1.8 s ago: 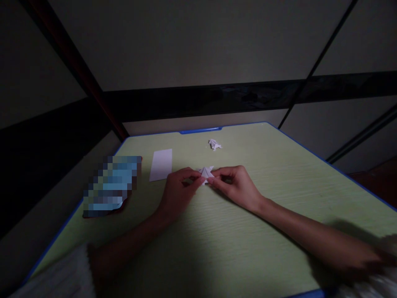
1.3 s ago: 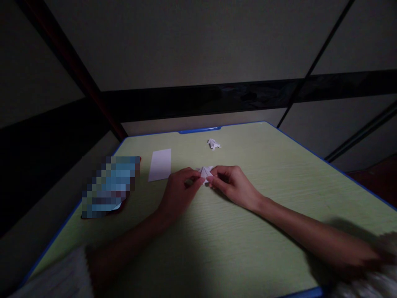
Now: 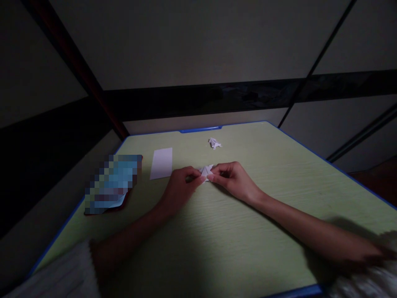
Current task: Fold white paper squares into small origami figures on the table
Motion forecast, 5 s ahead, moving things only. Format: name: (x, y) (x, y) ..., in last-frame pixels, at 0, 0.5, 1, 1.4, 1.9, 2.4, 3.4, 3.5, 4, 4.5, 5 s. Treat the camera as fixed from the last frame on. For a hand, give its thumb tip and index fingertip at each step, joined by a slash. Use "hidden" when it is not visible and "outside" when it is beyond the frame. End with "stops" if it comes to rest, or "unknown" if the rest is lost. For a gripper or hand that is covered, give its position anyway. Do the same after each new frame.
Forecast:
small white origami frog: (207, 172) (208, 165) (226, 153) (227, 151) (227, 150) (225, 147) stops
white paper sheet: (162, 163) (162, 163) (162, 163) (162, 163) (162, 163) (162, 163) (162, 163) (158, 157) (157, 158) (157, 154) (182, 148)
left hand: (205, 178)/(203, 183) (201, 171)/(202, 169) (202, 175)/(202, 172) (202, 176)/(203, 175) (202, 177)/(204, 176) (202, 177)/(203, 176) (169, 173)/(171, 172) (164, 174)/(166, 174) (160, 169)/(163, 175) (160, 170)/(167, 174) (163, 154)/(162, 157)
right hand: (204, 178)/(209, 183) (212, 170)/(212, 169) (241, 155)/(237, 154) (234, 165)/(232, 166) (224, 170)/(228, 156) (224, 165)/(229, 150) (227, 166)/(228, 169) (228, 167)/(228, 169) (230, 168)/(228, 170) (229, 168)/(227, 170) (216, 172)/(214, 155)

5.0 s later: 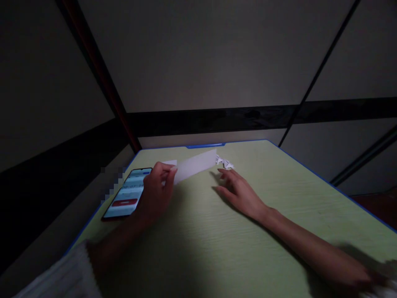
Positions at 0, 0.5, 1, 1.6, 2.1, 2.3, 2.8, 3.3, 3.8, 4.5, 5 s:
white paper sheet: (194, 166) (214, 178) (214, 184) (207, 207) (194, 184) (196, 186) (201, 183) (211, 188) (211, 190) (209, 191) (208, 196)
white paper sheet: (171, 164) (172, 169) (170, 168) (166, 171) stops
left hand: (175, 169)/(174, 171) (184, 180)/(177, 172) (175, 181)/(170, 172) (210, 193)/(203, 206) (192, 179)/(189, 185) (195, 181)/(192, 186) (202, 189)/(198, 187) (211, 199)/(212, 194) (214, 197)/(216, 194) (212, 195)/(214, 197) (211, 197)/(214, 200)
right hand: (219, 187)/(218, 171) (225, 176)/(224, 173) (223, 178)/(224, 176) (213, 195)/(208, 182) (219, 202)/(208, 201) (214, 207)/(216, 211) (214, 201)/(212, 203) (218, 183)/(220, 187) (217, 184)/(222, 188) (217, 186)/(226, 189) (214, 189)/(213, 191)

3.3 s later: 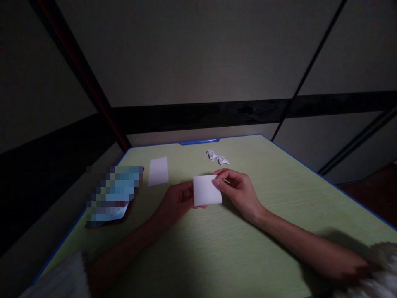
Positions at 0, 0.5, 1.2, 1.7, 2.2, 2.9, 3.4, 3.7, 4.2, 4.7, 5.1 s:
white paper sheet: (207, 190) (208, 192) (206, 194) (205, 198) (211, 204) (197, 204) (204, 218) (209, 207) (224, 185) (205, 196) (207, 216)
left hand: (207, 198)/(208, 192) (210, 196)/(212, 193) (207, 194)/(210, 196) (207, 196)/(210, 199) (211, 202)/(210, 209) (192, 185)/(191, 193) (204, 196)/(202, 208) (203, 194)/(201, 204) (200, 193)/(200, 200) (195, 185)/(195, 194) (204, 196)/(199, 207)
right hand: (213, 181)/(216, 185) (213, 182)/(218, 186) (213, 184)/(222, 187) (210, 187)/(209, 189) (209, 189)/(215, 197) (206, 200)/(216, 205) (202, 203)/(213, 211) (207, 191)/(218, 200) (227, 172)/(231, 181) (210, 188)/(218, 195) (206, 198)/(209, 206)

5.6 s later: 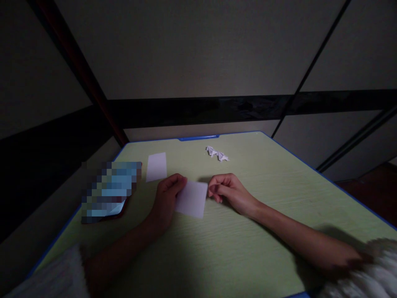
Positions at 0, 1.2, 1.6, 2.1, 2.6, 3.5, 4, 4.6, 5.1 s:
white paper sheet: (192, 199) (211, 211) (222, 182) (210, 192) (201, 182) (200, 181) (198, 186) (198, 194) (194, 185)
left hand: (186, 179)/(181, 187) (201, 196)/(196, 205) (196, 188)/(195, 199) (206, 196)/(206, 195) (201, 189)/(196, 192) (202, 190)/(202, 184) (191, 177)/(189, 191) (193, 181)/(186, 196) (190, 177)/(189, 191)
right hand: (212, 190)/(211, 195) (205, 189)/(214, 199) (223, 165)/(228, 175) (213, 173)/(218, 184) (212, 174)/(215, 179) (210, 178)/(216, 190) (206, 183)/(214, 194) (211, 174)/(218, 186) (204, 193)/(204, 192)

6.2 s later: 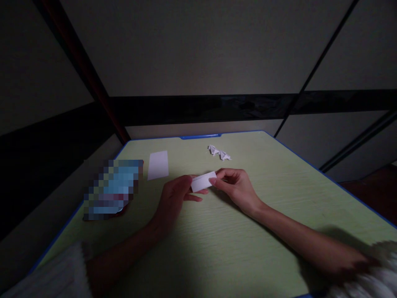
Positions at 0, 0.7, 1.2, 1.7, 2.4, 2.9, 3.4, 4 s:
left hand: (196, 178)/(201, 180) (203, 183)/(204, 179) stops
right hand: (209, 181)/(215, 185) (211, 179)/(216, 186) (211, 178)/(216, 187) (209, 181)/(216, 188) (208, 181)/(217, 187) (210, 182)/(210, 174) (208, 183)/(211, 178) (209, 183)/(210, 179)

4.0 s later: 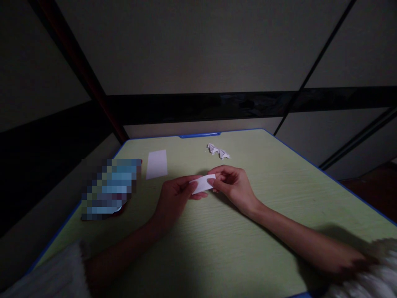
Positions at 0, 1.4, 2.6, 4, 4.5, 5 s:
white paper sheet: (203, 184) (206, 196) (204, 193) (207, 212) (221, 194) (209, 196)
left hand: (201, 182)/(202, 176) (206, 194)/(199, 207) (204, 193)/(198, 207) (207, 200)/(196, 209) (204, 202)/(202, 213) (206, 191)/(202, 204)
right hand: (207, 182)/(209, 177) (202, 188)/(213, 192) (202, 185)/(209, 199) (203, 196)/(219, 205) (219, 176)/(229, 185) (208, 183)/(218, 196)

